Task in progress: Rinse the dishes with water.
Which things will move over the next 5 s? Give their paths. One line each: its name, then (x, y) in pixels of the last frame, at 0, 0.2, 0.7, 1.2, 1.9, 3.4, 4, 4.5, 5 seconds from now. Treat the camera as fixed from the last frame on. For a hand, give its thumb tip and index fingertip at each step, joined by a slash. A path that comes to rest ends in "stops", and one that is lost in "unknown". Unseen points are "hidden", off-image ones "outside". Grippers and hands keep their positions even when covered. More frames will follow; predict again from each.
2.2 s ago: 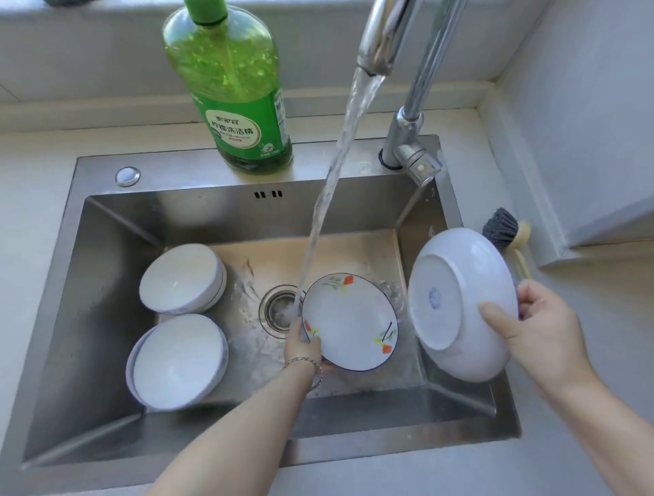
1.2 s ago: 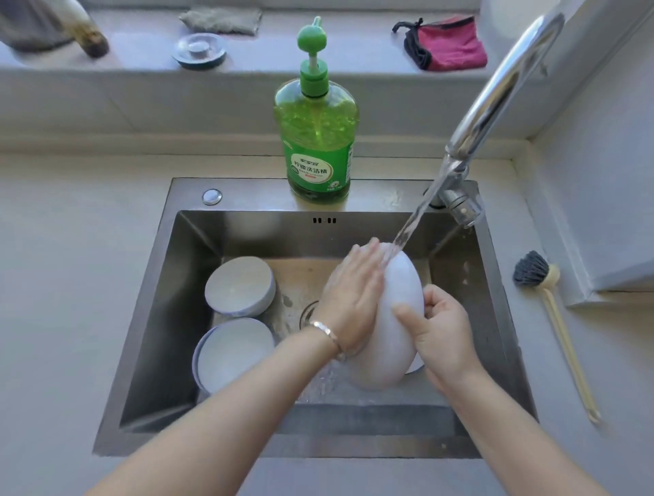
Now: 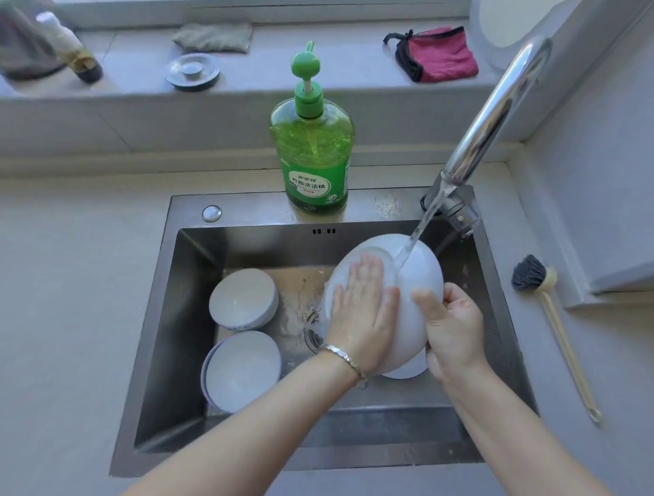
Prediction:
white plate with orange flowers: (386, 304) (381, 301) (399, 279) (351, 319) (342, 308) (341, 352) (394, 338) (397, 339) (396, 334)
white plate with orange flowers: (403, 363) (403, 363) (403, 363) (403, 363) (403, 363) (403, 363) (403, 363) (403, 363) (416, 322)
left hand: (395, 284)/(378, 248) (414, 300)/(419, 255) (340, 258)/(348, 267) (320, 283)/(319, 276) (290, 269)/(309, 264) (317, 334)/(329, 291) (352, 331)/(352, 323) (361, 327)/(357, 314) (353, 324)/(359, 297)
right hand: (405, 288)/(425, 298) (404, 287)/(426, 300) (422, 270)/(452, 282) (340, 377)/(335, 375) (328, 406)/(312, 351) (398, 346)/(397, 315) (432, 349)/(431, 341) (439, 353)/(433, 354) (434, 349)/(433, 344)

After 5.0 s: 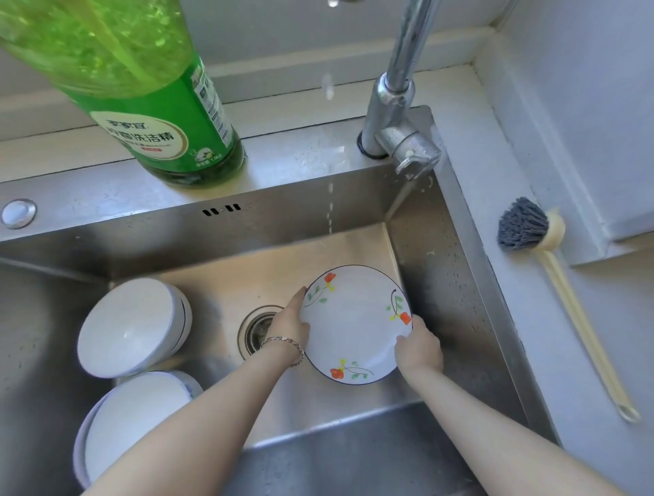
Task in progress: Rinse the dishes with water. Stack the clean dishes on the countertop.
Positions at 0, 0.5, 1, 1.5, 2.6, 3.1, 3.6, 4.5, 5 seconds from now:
white plate with orange flowers: (356, 324) (330, 314) (276, 280) (282, 301) (288, 312) (205, 320) outside outside outside
white plate with orange flowers: (345, 322) (329, 309) (240, 302) (203, 330) (203, 336) hidden hidden hidden outside
left hand: (299, 324)/(304, 285) (258, 338)/(263, 283) (36, 401)/outside unknown
right hand: (405, 335)/(404, 326) (400, 331)/(382, 306) (393, 345)/(411, 273) (418, 362)/(516, 380) (425, 401)/(522, 341) (292, 398)/(176, 375) outside outside (172, 430)/(192, 396)

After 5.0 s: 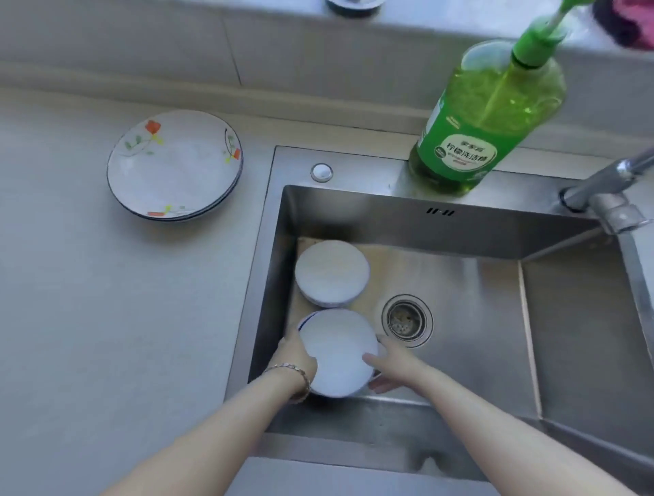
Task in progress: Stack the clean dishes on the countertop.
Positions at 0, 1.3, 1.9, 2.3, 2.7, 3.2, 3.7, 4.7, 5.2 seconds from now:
white bowl with blue rim: (338, 352) (392, 366) (398, 358) (530, 259) outside outside (628, 302) (150, 322) (224, 263)
stack of white blue-rimmed bowls: (333, 348) (384, 357) (390, 340) (546, 176) outside outside outside (166, 324) (164, 299)
left hand: (310, 356)/(302, 325) (373, 352)/(364, 319) (362, 350)/(383, 303) (462, 243)/(518, 165) (524, 191)/outside unknown
right hand: (365, 356)/(368, 339) (430, 370)/(420, 341) (431, 360)/(420, 320) (589, 249)/outside outside unknown

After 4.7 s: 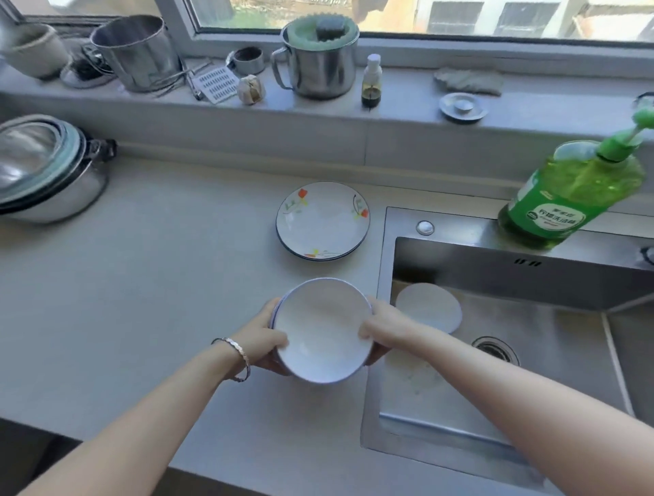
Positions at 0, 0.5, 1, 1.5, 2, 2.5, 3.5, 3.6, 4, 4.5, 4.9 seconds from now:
white bowl with blue rim: (323, 330) (377, 290) (419, 299) (402, 291) (316, 303) (319, 305) (315, 282) stops
stack of white blue-rimmed bowls: (321, 335) (314, 317) (315, 311) (314, 314) (315, 332) (321, 330) (315, 305) stops
stack of two white bowls with blue flowers: (429, 309) (429, 309) (429, 309) (429, 309) (429, 309) (429, 309) (429, 309) (427, 309) (429, 311) (429, 313) (485, 304)
left hand: (285, 343)/(299, 305) (282, 295)/(284, 291) (264, 304)/(270, 314) (266, 307)/(276, 310) (262, 296)/(275, 316) (278, 310)/(285, 282) (425, 332)/(423, 323) (414, 333)/(408, 324) (405, 328)/(388, 318) (408, 313)/(405, 298) (443, 311)/(463, 274)
right hand: (367, 332)/(343, 318) (408, 306)/(390, 281) (447, 320)/(433, 295) (429, 317)/(412, 293) (352, 319)/(340, 302) (349, 324)/(348, 331) (451, 332)/(455, 339) (444, 321)/(453, 328) (455, 323)/(449, 307) (454, 325)/(441, 308) (515, 318)/(510, 290)

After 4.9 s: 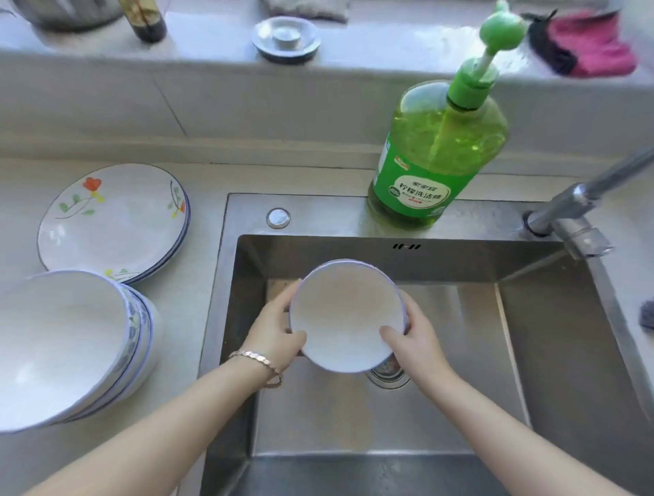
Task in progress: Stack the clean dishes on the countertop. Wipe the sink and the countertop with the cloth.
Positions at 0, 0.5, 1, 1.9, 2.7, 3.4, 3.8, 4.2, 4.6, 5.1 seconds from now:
stack of two white bowls with blue flowers: (347, 316) (459, 258) (536, 336) (287, 473) outside hidden hidden hidden hidden hidden
green dish soap pump bottle: (436, 155) (436, 155) (436, 155) (436, 155) (436, 155) (436, 155) (436, 155) (436, 155) (438, 158) (418, 177)
dish brush with cream handle: (647, 315) (647, 315) (647, 315) (647, 315) (647, 315) (647, 315) (605, 331) (532, 314) (491, 236) (498, 242)
left hand: (296, 334)/(316, 281) (311, 322)/(296, 196) unknown
right hand: (383, 330)/(378, 292) (517, 324)/outside unknown

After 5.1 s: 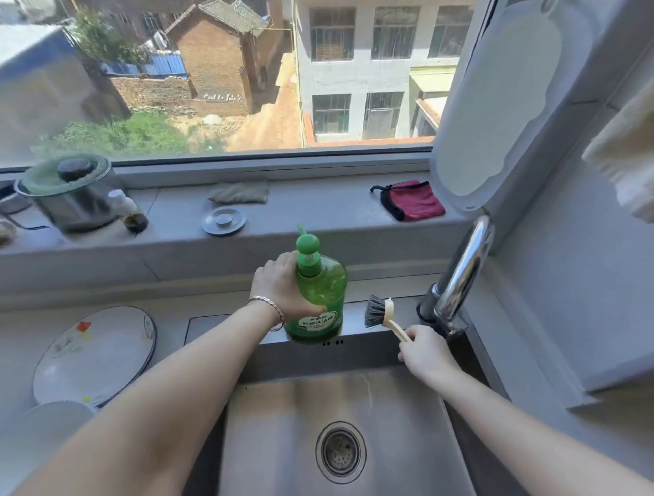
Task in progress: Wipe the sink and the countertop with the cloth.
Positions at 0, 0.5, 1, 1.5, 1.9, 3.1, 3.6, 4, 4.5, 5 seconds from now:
green dish soap pump bottle: (315, 298) (253, 289) (284, 159) (303, 157) stops
dish brush with cream handle: (401, 331) (351, 305) (398, 122) (403, 157) (366, 166) (347, 183) (350, 206) (370, 188) (375, 191) (375, 191)
pink cloth with black trim: (411, 200) (411, 200) (411, 200) (411, 200) (411, 200) (340, 292) (268, 289) (290, 270) (294, 279) (359, 405)
left hand: (325, 305)/(302, 259) (265, 277)/(229, 229) (300, 144)/(270, 95) (310, 153)/(283, 94) (305, 218)/(308, 218) (345, 271)/(347, 237) (271, 264)/(267, 264) (290, 249)/(287, 249) (295, 264)/(294, 261) (270, 380)/(274, 365)
right hand: (408, 347)/(396, 344) (360, 317)/(352, 316) (409, 145)/(404, 155) (412, 168)/(407, 176) (374, 165)/(368, 169) (346, 263)/(357, 248) (349, 229)/(357, 228) (400, 194)/(399, 199) (343, 270)/(334, 231) (349, 385)/(350, 388)

